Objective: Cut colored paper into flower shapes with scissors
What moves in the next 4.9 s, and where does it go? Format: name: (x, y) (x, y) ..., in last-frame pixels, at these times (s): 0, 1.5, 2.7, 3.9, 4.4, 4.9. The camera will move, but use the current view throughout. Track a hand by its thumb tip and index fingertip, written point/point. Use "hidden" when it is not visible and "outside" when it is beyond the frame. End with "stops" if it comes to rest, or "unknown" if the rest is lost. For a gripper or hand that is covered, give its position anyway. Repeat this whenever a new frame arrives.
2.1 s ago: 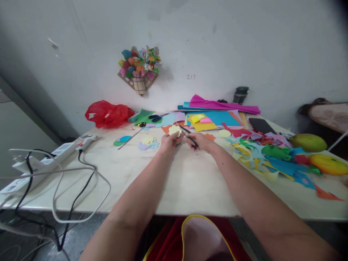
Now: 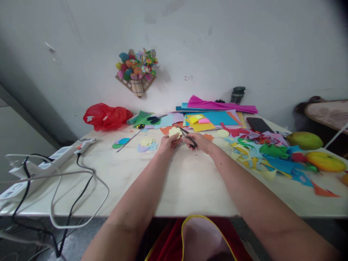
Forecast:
pale yellow paper flower: (175, 133) (181, 143) (177, 138) stops
left hand: (180, 133)/(178, 132) (184, 140)/(182, 137) (179, 134)/(173, 137) (178, 134)/(174, 135) (178, 133)/(173, 135) (177, 133)/(171, 136)
right hand: (180, 140)/(185, 142) (183, 141)/(182, 131) (180, 141)/(186, 145) stops

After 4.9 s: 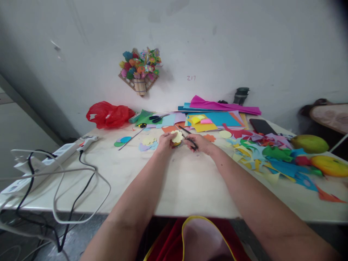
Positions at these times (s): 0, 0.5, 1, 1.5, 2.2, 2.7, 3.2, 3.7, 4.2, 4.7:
pale yellow paper flower: (177, 136) (178, 137) (178, 136) (178, 136) (178, 136) (177, 136) (176, 136) (179, 136) (184, 141) (179, 134)
left hand: (179, 132)/(173, 136) (180, 133)/(173, 136) (179, 132)/(174, 136) (179, 131)/(174, 136) (179, 131)/(174, 136) (179, 131)/(173, 136) (178, 131)/(172, 136) (182, 133)/(175, 137) (188, 137)/(183, 140) (185, 135)/(183, 134)
right hand: (182, 141)/(185, 143) (182, 141)/(185, 143) (181, 142)/(185, 143) (180, 142)/(184, 142) (179, 143)/(184, 142) (179, 143)/(184, 143) (180, 143)/(185, 143) (183, 144)/(187, 140) (185, 139)/(189, 134) (183, 139)/(186, 133)

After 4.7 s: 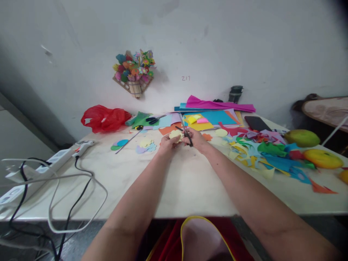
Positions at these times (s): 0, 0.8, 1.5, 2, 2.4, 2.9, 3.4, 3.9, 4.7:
left hand: (182, 136)/(179, 135) (177, 132)/(173, 132) (176, 131)/(173, 134) (175, 131)/(173, 134) (175, 131)/(173, 134) (175, 130)/(173, 134) (175, 131)/(173, 133) (175, 130)/(172, 133) (177, 135)/(174, 138)
right hand: (180, 140)/(183, 134) (177, 141)/(180, 142) (174, 140)/(178, 142) (173, 140)/(178, 143) (173, 140)/(178, 142) (173, 142)/(177, 142) (173, 142)/(177, 142) (174, 142)/(178, 143) (179, 143)/(183, 144)

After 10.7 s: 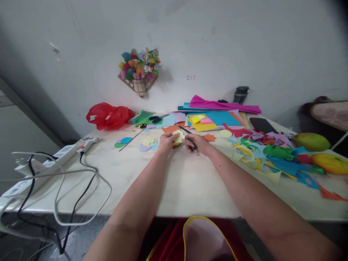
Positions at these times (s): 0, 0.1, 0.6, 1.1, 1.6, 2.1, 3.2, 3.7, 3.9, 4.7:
left hand: (181, 134)/(175, 139) (181, 133)/(174, 139) (181, 133)/(174, 139) (180, 133)/(174, 138) (179, 133)/(174, 136) (178, 132)/(174, 136) (186, 140)/(182, 140) (182, 135)/(179, 135) (181, 133)/(177, 133) (180, 132)/(176, 131)
right hand: (180, 141)/(184, 142) (179, 141)/(184, 142) (179, 142)/(184, 142) (179, 142)/(184, 142) (179, 141)/(184, 142) (179, 142)/(184, 142) (185, 139)/(188, 133) (182, 140)/(186, 137) (181, 140)/(186, 139) (180, 143)/(187, 143)

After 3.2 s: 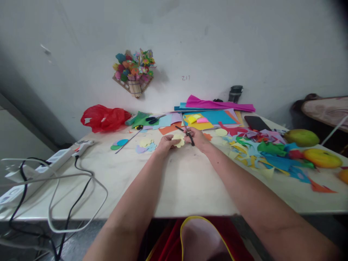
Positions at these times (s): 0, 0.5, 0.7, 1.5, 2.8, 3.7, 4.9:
pale yellow paper flower: (179, 141) (174, 134) (172, 133) (171, 133) (172, 133) (170, 133) (175, 133)
left hand: (182, 140)/(179, 141) (178, 135)/(175, 135) (177, 133)/(173, 133) (176, 132)/(173, 132) (176, 133)/(173, 132) (175, 133)/(172, 132) (178, 133)/(176, 131)
right hand: (182, 139)/(184, 133) (178, 141)/(183, 137) (178, 141)/(183, 139) (176, 143)/(183, 144) (176, 144)/(183, 143) (177, 145)/(183, 143) (178, 139)/(183, 134)

